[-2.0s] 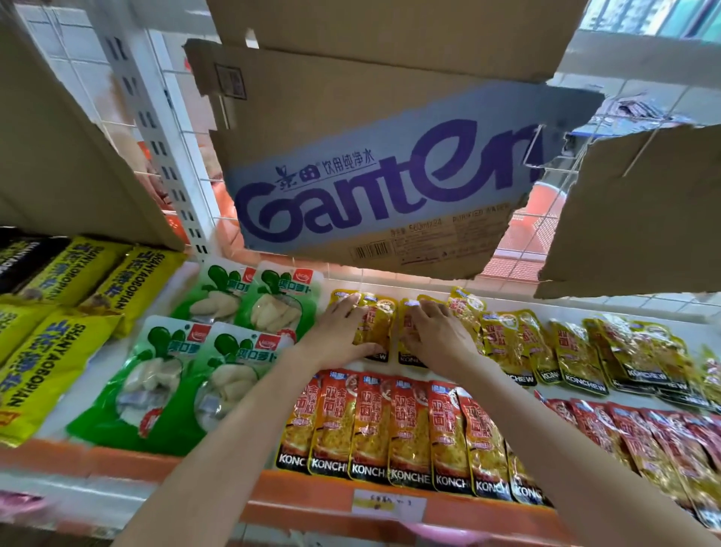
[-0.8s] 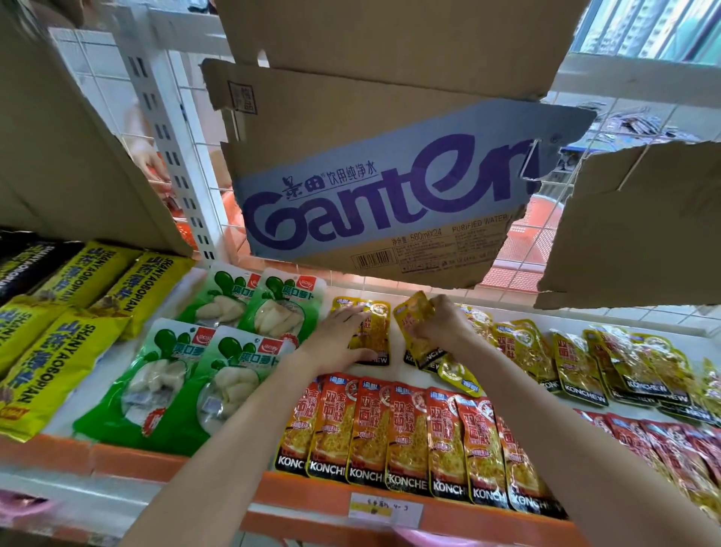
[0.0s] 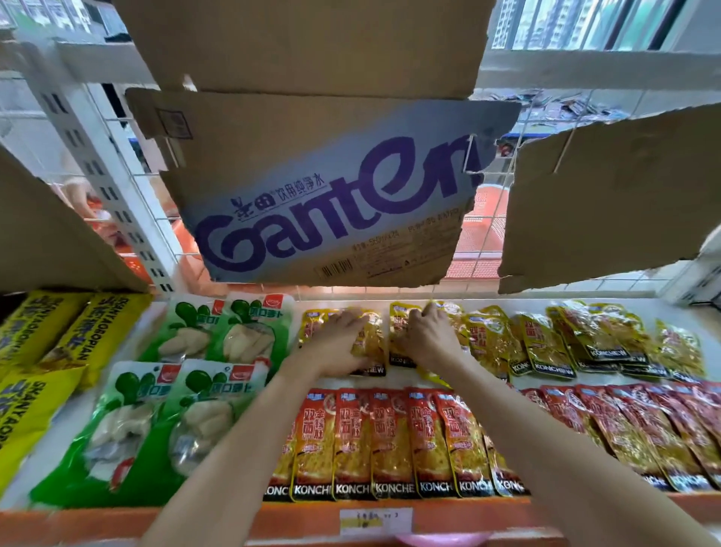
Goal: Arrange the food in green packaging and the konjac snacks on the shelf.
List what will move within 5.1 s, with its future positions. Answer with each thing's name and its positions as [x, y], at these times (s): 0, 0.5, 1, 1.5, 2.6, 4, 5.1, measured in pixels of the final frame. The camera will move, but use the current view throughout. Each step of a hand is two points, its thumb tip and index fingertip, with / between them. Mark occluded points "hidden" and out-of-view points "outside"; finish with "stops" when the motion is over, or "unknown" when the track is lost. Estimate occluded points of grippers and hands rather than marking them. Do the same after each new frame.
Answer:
yellow konjac snack packet: [406, 334] [399, 344] [390, 340] [415, 345] stops
yellow konjac snack packet: [435, 376] [435, 376] [435, 376] [435, 376] [451, 358] [455, 336] [446, 346]
left hand: [372, 357]/[367, 309] [373, 360]/[366, 311] [371, 362]/[366, 311] [403, 359]/[392, 311] [425, 355]/[416, 308] [424, 326]/[424, 313] [436, 343]/[423, 302]
right hand: [404, 327]/[415, 319] [387, 342]/[423, 303] [382, 335]/[414, 307] [439, 337]/[461, 316] [454, 353]/[471, 354] [457, 306]/[449, 307] [444, 331]/[459, 328]

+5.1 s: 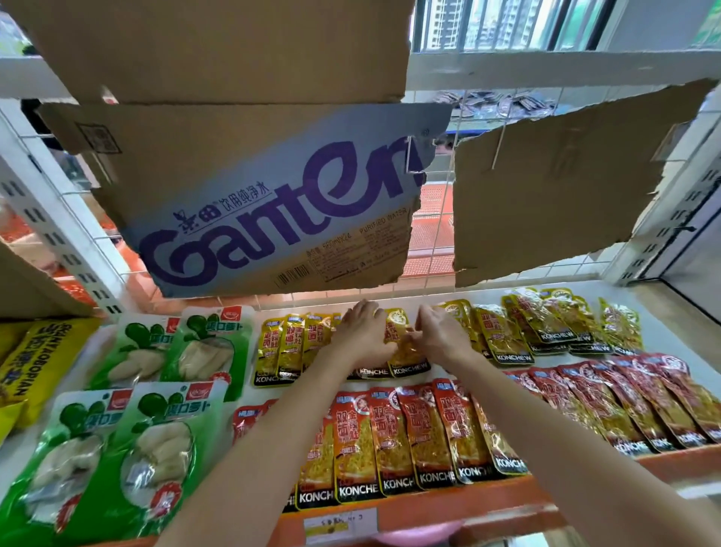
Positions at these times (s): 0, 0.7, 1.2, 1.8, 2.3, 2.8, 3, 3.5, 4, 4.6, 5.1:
yellow konjac snack packet: [462, 323] [462, 323] [485, 332] [481, 332] [465, 336] stops
yellow konjac snack packet: [504, 336] [504, 336] [504, 336] [504, 336] [504, 336] [499, 330] [494, 328] [504, 332] [481, 337] [485, 329] [485, 329]
yellow konjac snack packet: hidden hidden hidden [556, 317] [556, 317] [556, 317] [556, 317] [556, 317] [556, 317] [542, 316] [514, 328]
left hand: [396, 341]/[383, 302] [408, 361]/[393, 309] [403, 353]/[394, 305] [432, 354]/[415, 308] [433, 357]/[418, 308] [455, 341]/[433, 295] [463, 359]/[444, 307] [463, 358]/[444, 306] [460, 359]/[440, 305] [491, 356]/[471, 307] [488, 358]/[464, 302]
right hand: [404, 328]/[418, 324] [420, 314]/[432, 328] [444, 308]/[455, 308] [446, 329]/[460, 301] [434, 331]/[447, 299] [488, 332]/[501, 322] [484, 335]/[492, 311] [484, 317]/[505, 326] [471, 320]/[490, 309] [532, 327]/[550, 314] [498, 327]/[507, 334]

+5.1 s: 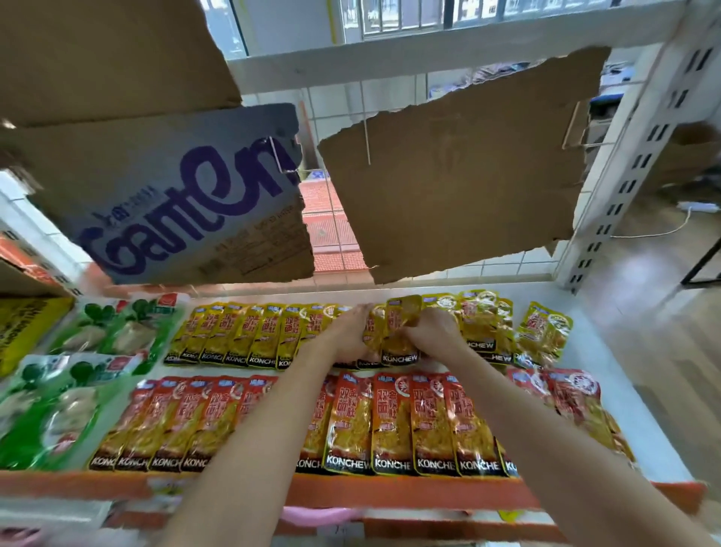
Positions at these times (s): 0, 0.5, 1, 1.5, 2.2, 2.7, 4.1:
yellow konjac snack packet: [442, 309] [440, 323] [450, 310] [421, 328] [427, 322] stops
yellow konjac snack packet: [481, 321] [481, 321] [481, 321] [481, 321] [456, 312] [443, 327] [445, 330]
left hand: [379, 358]/[372, 300] [379, 358]/[379, 307] [408, 334]/[401, 294] [406, 356]/[405, 310] [428, 344]/[427, 304] [437, 362]/[419, 315] [454, 345]/[450, 305]
right hand: [397, 327]/[411, 335] [429, 316]/[459, 300] [445, 283]/[459, 304] [446, 311]/[449, 310] [473, 326]/[492, 322] [452, 319]/[472, 311] [474, 321]/[505, 302]

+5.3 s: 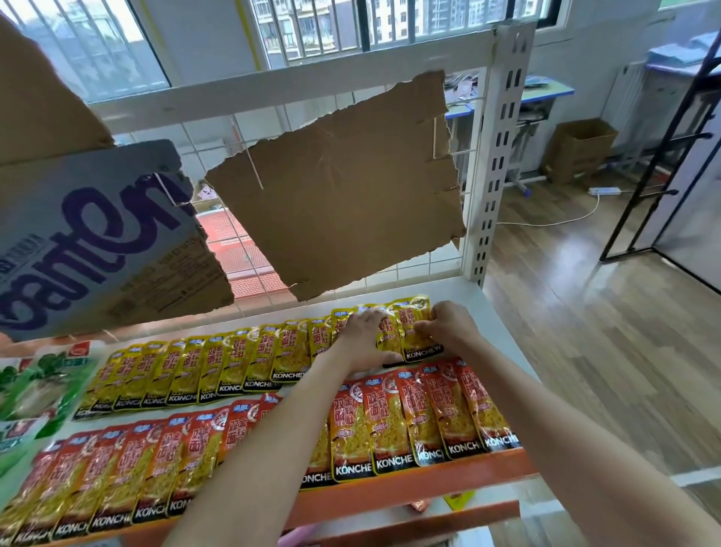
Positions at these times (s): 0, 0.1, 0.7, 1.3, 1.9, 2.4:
left hand: [402, 353]/[387, 309] [401, 353]/[386, 310] [291, 343]/[293, 321] [299, 365]/[281, 335] [284, 363]/[282, 333] [264, 377]/[256, 337]
right hand: [414, 323]/[431, 329] [413, 323]/[433, 325] [385, 326]/[375, 315] [323, 360]/[315, 341] [293, 367]/[294, 340] [294, 362]/[298, 340]

